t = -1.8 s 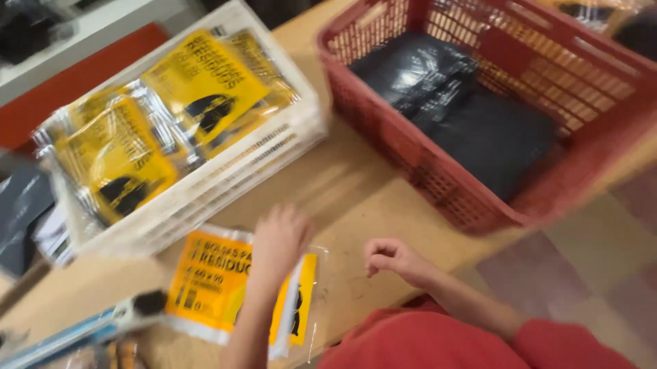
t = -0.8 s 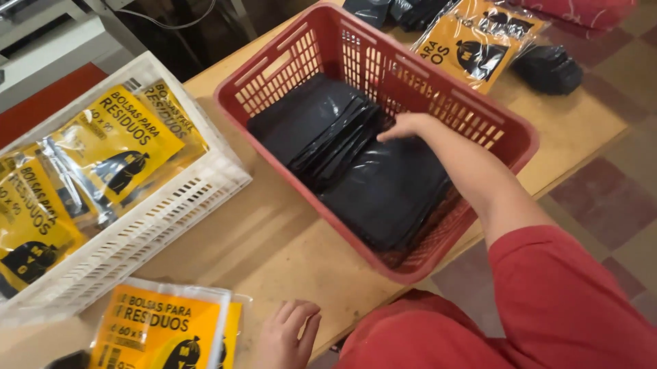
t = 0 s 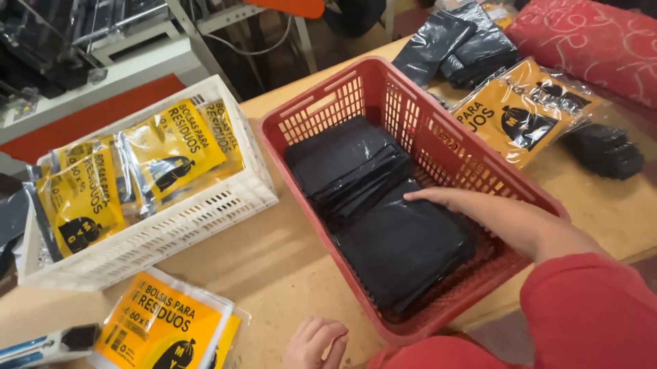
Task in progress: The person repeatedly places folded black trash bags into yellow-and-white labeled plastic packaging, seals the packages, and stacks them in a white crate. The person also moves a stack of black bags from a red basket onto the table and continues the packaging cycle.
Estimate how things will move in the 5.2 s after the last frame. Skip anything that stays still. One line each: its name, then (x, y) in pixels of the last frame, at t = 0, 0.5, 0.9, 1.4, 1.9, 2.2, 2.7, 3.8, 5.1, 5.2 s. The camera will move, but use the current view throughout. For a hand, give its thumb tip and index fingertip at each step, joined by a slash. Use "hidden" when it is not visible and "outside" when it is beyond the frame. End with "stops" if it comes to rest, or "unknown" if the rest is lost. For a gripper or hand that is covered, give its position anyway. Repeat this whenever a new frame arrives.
stack of folded black trash bags: (402, 251) (409, 243) (418, 238) (412, 240) (414, 248) (437, 184) (194, 238) (244, 275) (239, 267) (239, 267)
left hand: (346, 332)/(346, 332) (383, 233)/(377, 184) (399, 234)/(402, 188) (397, 241)/(399, 205) (400, 230)/(392, 205) (408, 163)/(395, 152) (152, 255)/(110, 252) (248, 309)/(237, 297) (223, 281)/(219, 294) (225, 285)/(222, 297)
right hand: (405, 198)/(409, 212) (415, 233)/(419, 200) (428, 249)/(425, 213) (432, 263)/(423, 218) (444, 251)/(439, 232) (472, 173)/(474, 143) (214, 198)/(190, 159) (261, 336)/(253, 305) (309, 307)/(317, 299) (311, 319)/(318, 308)

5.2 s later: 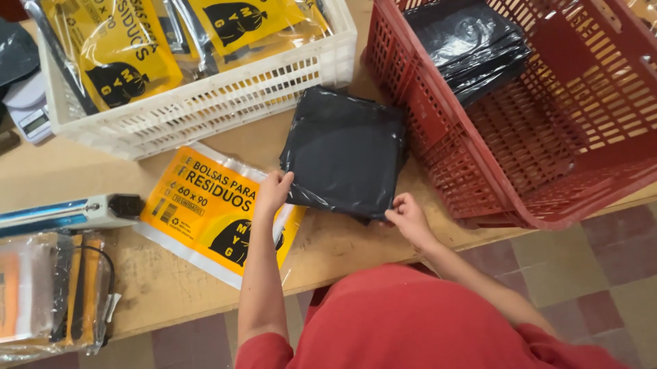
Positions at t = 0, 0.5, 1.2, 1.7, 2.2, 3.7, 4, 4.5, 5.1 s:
folded black trash bag: (342, 154) (344, 187) (339, 179) (320, 244) (298, 266) hidden hidden hidden hidden
yellow printed plastic package: (214, 210) (214, 210) (221, 205) (216, 212) (213, 209) (259, 255) (239, 235) outside outside
left hand: (294, 171)/(287, 184) (312, 189)/(312, 187) (258, 241)/(255, 244) (247, 236)/(254, 238) (254, 233)/(251, 231) (283, 317)/(237, 302) (193, 277)/(195, 257) outside (296, 187)/(291, 182)
right hand: (385, 212)/(392, 204) (368, 174)/(369, 126) (363, 167)/(371, 165) (344, 215)/(342, 209) (301, 238)/(298, 217) (294, 255)/(307, 260) (300, 232)/(301, 244) (345, 186)/(334, 177) (341, 174)/(334, 166)

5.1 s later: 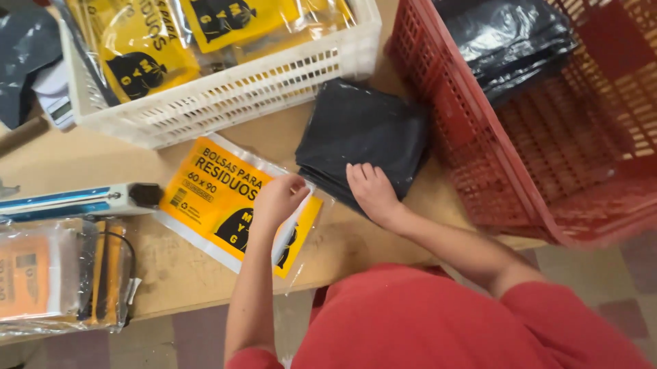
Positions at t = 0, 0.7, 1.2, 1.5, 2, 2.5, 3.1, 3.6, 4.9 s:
folded black trash bag: (364, 139) (368, 214) (353, 215) (342, 230) (344, 239) (328, 240) (304, 248) (314, 266) hidden
yellow printed plastic package: (228, 200) (228, 200) (226, 207) (226, 206) (220, 208) (211, 218) (210, 209) (240, 230) (208, 38)
left hand: (309, 192)/(305, 185) (333, 199)/(332, 187) (265, 243)/(256, 238) (260, 224)/(259, 228) (261, 230)/(258, 232) (262, 234)/(253, 232) (254, 252)/(239, 247) (267, 287)/(265, 284) (49, 31)/(56, 27)
right hand: (356, 178)/(349, 169) (372, 202)/(366, 162) (378, 197)/(377, 197) (361, 211)/(358, 209) (360, 220)/(359, 217) (345, 224)/(345, 222) (297, 195)/(304, 187) (314, 211)/(324, 214) (361, 194)/(351, 179)

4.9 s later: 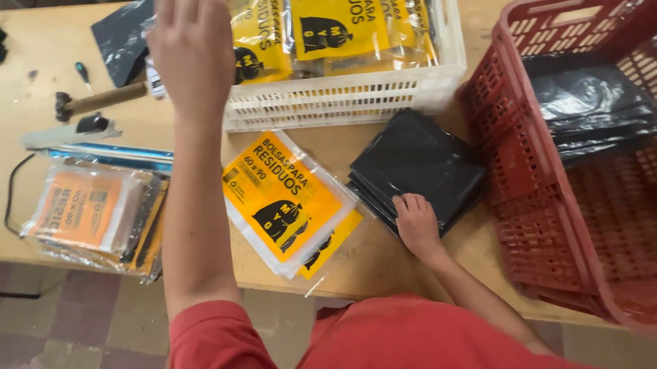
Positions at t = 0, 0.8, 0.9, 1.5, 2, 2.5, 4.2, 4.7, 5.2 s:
folded black trash bag: (419, 166) (389, 210) (385, 222) (399, 232) (379, 248) (371, 251) (337, 252) hidden hidden
yellow printed plastic package: (285, 200) (285, 200) (285, 200) (274, 194) (272, 194) (272, 197) (271, 192) (321, 224) (323, 241)
left hand: (212, 14)/(219, 12) (348, 199)/(343, 200) (350, 203)/(345, 199) (312, 235)/(311, 226) (297, 223)/(296, 225) (290, 219)/(291, 220) (283, 249)/(275, 237) unknown
right hand: (402, 218)/(397, 201) (384, 252)/(374, 248) (383, 263)/(373, 256) (419, 212)/(417, 209) (401, 231)/(398, 229) (390, 234)/(389, 233) (336, 188)/(337, 198) (381, 233)/(390, 238) (343, 263)/(346, 271)

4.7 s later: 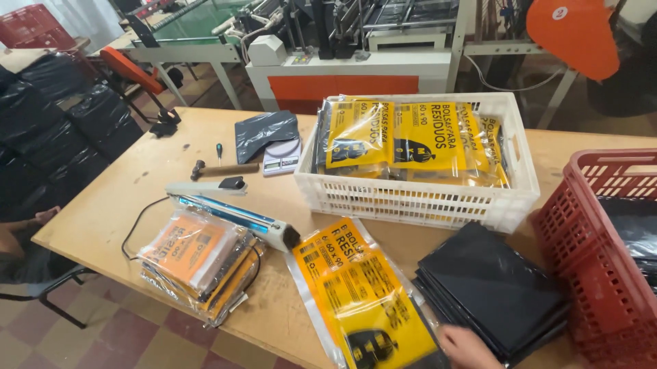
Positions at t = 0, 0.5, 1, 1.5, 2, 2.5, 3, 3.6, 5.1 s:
folded black trash bag: (495, 286) (495, 286) (495, 286) (495, 286) (486, 276) (424, 336) (436, 340) (452, 349) outside
yellow printed plastic package: (378, 313) (387, 320) (371, 224) (413, 168) stops
yellow printed plastic package: (331, 251) (331, 251) (331, 251) (331, 251) (331, 251) (331, 251) (355, 262) (350, 267) (348, 263)
right hand: (440, 338)/(450, 346) (410, 340)/(412, 351) (457, 335)/(455, 314) (480, 316)/(473, 315) (485, 303)/(469, 293) outside (457, 328)/(457, 323) (474, 343)/(470, 330) (450, 367)/(449, 356)

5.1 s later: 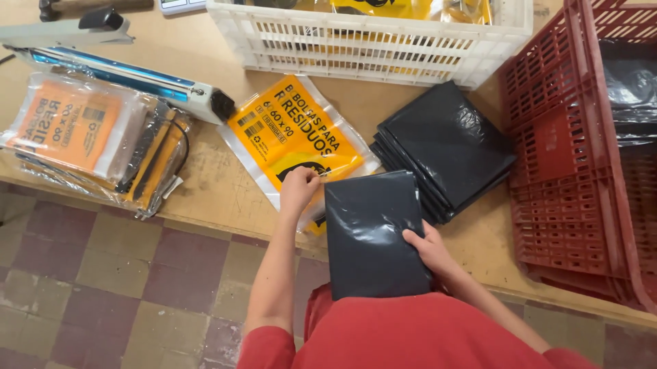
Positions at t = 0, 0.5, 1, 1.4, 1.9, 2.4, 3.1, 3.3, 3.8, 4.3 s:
folded black trash bag: (376, 236) (372, 229) (347, 224) (346, 234) (344, 234) (351, 208) (367, 140) outside hidden hidden
yellow printed plastic package: (298, 144) (296, 143) (294, 141) (311, 174) (302, 178) (338, 211) (368, 131) outside outside outside
left hand: (317, 178)/(321, 181) (331, 186)/(323, 181) (313, 199)/(311, 185) (295, 236)/(291, 222) (299, 251)/(297, 235) (305, 272)/(302, 253) (335, 75)/(332, 79) outside (427, 100)/(416, 97) (372, 205)/(370, 202)
right hand: (402, 231)/(402, 221) (392, 223)/(392, 214) (362, 174)/(369, 168) (364, 187)/(366, 193) (362, 185)/(364, 193) (391, 238)/(394, 249) (417, 192)/(418, 191) (412, 202)/(419, 186) (422, 184)/(423, 174) (427, 174)/(428, 172)

